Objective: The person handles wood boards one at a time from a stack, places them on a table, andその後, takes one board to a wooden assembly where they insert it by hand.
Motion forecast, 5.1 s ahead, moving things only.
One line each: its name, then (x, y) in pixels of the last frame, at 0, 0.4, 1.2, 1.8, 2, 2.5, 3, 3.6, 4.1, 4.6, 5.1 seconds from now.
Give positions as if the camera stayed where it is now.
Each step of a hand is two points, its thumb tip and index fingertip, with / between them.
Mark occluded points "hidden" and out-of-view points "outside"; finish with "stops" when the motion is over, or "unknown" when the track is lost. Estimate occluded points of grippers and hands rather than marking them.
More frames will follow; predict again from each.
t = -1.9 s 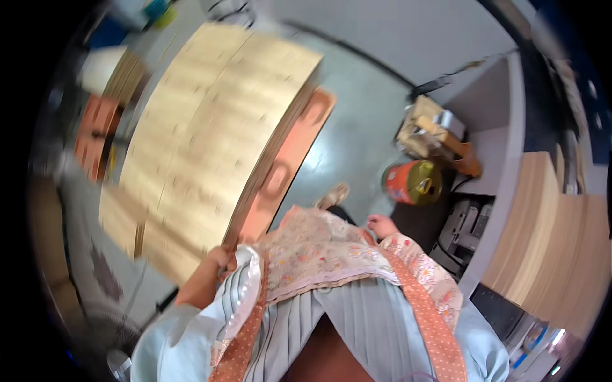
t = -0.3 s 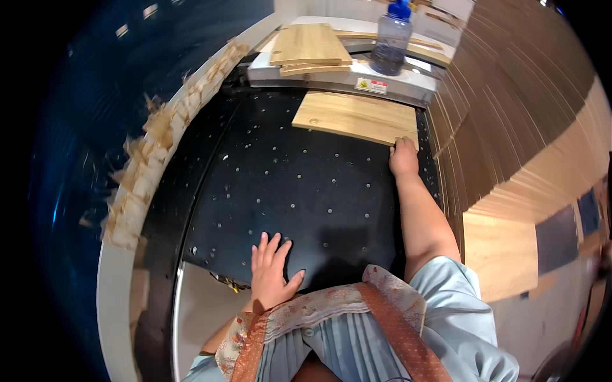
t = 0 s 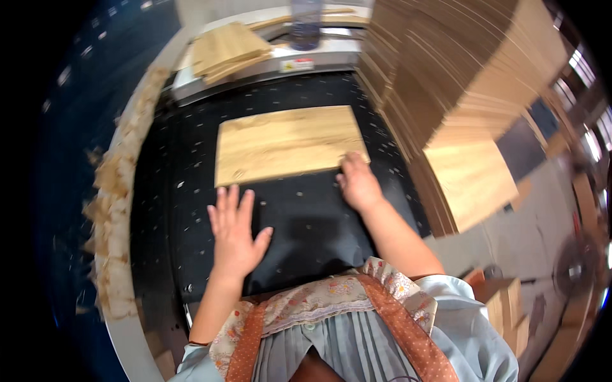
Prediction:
light wood board with drilled holes: (289, 143) (301, 215) (301, 223) stops
light wood board: (471, 181) (471, 181) (477, 188) (473, 180) (444, 167) (252, 138) (262, 142) (227, 138) (225, 126) (214, 116) (202, 118)
left hand: (266, 232)/(248, 195) (278, 274)/(255, 235) (270, 258)/(250, 225) (386, 266)/(377, 206) (368, 268)/(348, 209) (353, 229)/(321, 168) (274, 180)/(265, 159) (232, 152)/(231, 146) (255, 153)/(253, 144) (259, 147)/(244, 123) (247, 137)/(231, 115)
right hand: (339, 178)/(343, 160) (409, 257)/(418, 235) (482, 220)/(478, 210) (451, 265)/(453, 233) (437, 260)/(436, 228) (377, 221)/(371, 201) (408, 222)/(407, 210) (415, 234)/(412, 226) (416, 229)/(412, 220) (416, 224)/(412, 215) (419, 223)/(416, 215)

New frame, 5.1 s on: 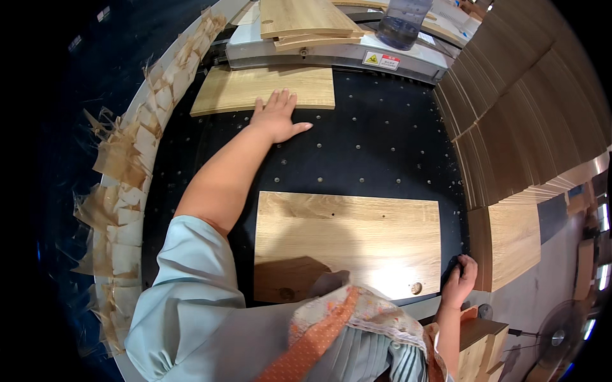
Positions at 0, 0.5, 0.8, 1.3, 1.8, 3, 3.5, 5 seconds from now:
light wood board: (265, 89) (268, 88) (270, 88) (274, 88) (298, 98) hidden hidden hidden
right hand: (460, 269)/(460, 260) (462, 270)/(462, 261) (460, 268)/(461, 260) (456, 269)/(458, 263) (445, 265)/(447, 260) (440, 271)/(441, 264) (442, 272)/(443, 264) unknown

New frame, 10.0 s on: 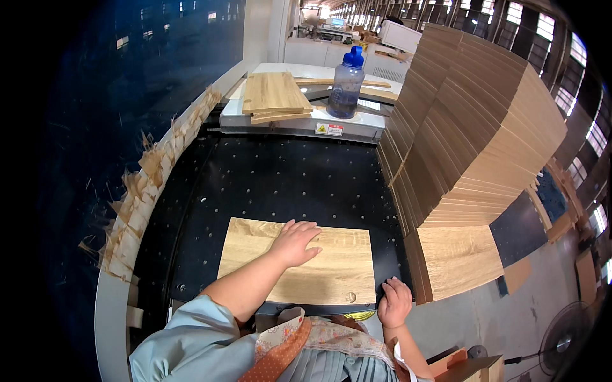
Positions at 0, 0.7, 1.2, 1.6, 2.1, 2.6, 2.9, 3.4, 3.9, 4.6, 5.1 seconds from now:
light wood board with hinge holes: (275, 93) (275, 93) (277, 95) (266, 113) (328, 185) (352, 219) (352, 225) (367, 242) (449, 249) (352, 263) (312, 283)
left hand: (318, 250)/(318, 231) (265, 140)/(265, 146) (250, 110)/(248, 117) (234, 144)/(235, 135) (251, 258)/(255, 231) (273, 301)/(275, 279) (274, 307)/(278, 280) (293, 290)/(297, 262) (303, 325)/(309, 314) (322, 320)/(328, 295) (302, 334)/(326, 331)
right hand: (387, 295)/(385, 286) (389, 295)/(387, 287) (393, 302)/(392, 291) (391, 298)/(389, 287) (361, 279)/(372, 244) (362, 298)/(371, 269) (362, 307)/(373, 279) (380, 318)/(391, 290) (451, 325)/(463, 299) (424, 296)/(421, 273) (367, 266)/(365, 261)

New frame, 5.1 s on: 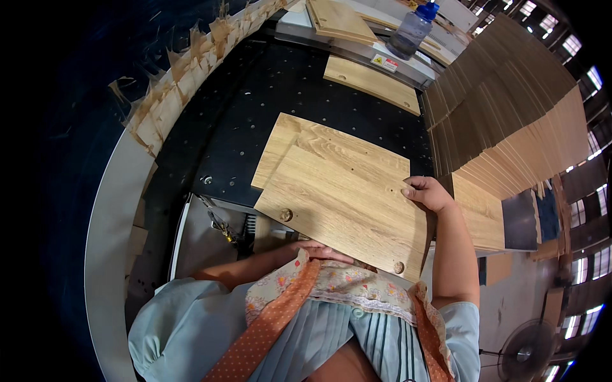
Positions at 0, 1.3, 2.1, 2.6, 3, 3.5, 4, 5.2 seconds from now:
light wood board: (373, 84) (373, 84) (373, 84) (373, 84) (373, 84) (373, 84) (382, 78) (408, 170)
light wood board with hinge holes: (344, 199) (349, 188) (378, 101) (349, 26) (358, 28) (356, 24) (351, 17) (351, 17)
left hand: (332, 249)/(351, 251) (330, 237)/(349, 248) (349, 171)/(350, 146) (318, 31)/(322, 34) (325, 56)/(323, 42) (357, 65)/(370, 47) (335, 90)/(336, 82) (294, 207)/(320, 183)
right hand: (402, 193)/(400, 188) (421, 181)/(418, 176) (414, 145)/(407, 137) (422, 207)/(424, 200) (420, 229)/(422, 223) (419, 230)/(420, 223) (417, 231)/(419, 224) (415, 224)/(416, 218)

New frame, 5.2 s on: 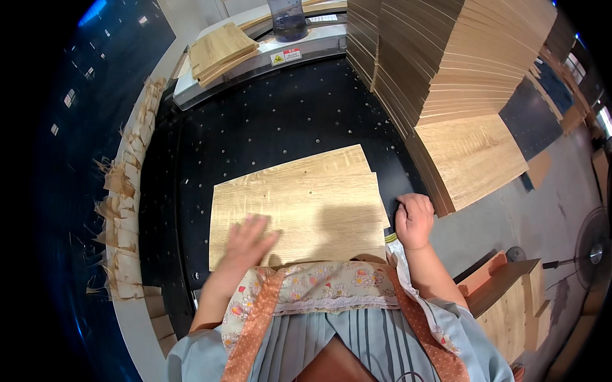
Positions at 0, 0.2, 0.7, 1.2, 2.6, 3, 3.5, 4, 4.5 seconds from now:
light wood board: (298, 216) (310, 219) (224, 334) stops
plain light wood board: (471, 158) (471, 158) (475, 157) (482, 164) (369, 91) (233, 119) (213, 104) (219, 95) (229, 87)
left hand: (268, 264)/(274, 232) (288, 264)/(294, 230) (299, 260)/(291, 218) (292, 252)/(286, 214) (314, 214)/(282, 167) (299, 180)/(286, 151) (228, 166)/(213, 140) (220, 154)/(205, 129) (204, 136)/(202, 115)
right hand: (403, 207)/(401, 201) (403, 208)/(402, 203) (453, 206)/(464, 193) (487, 205)/(487, 192) (420, 221)/(415, 189) (369, 197)/(347, 180) (408, 188)/(408, 165) (406, 202)/(405, 192) (405, 205)/(403, 198)

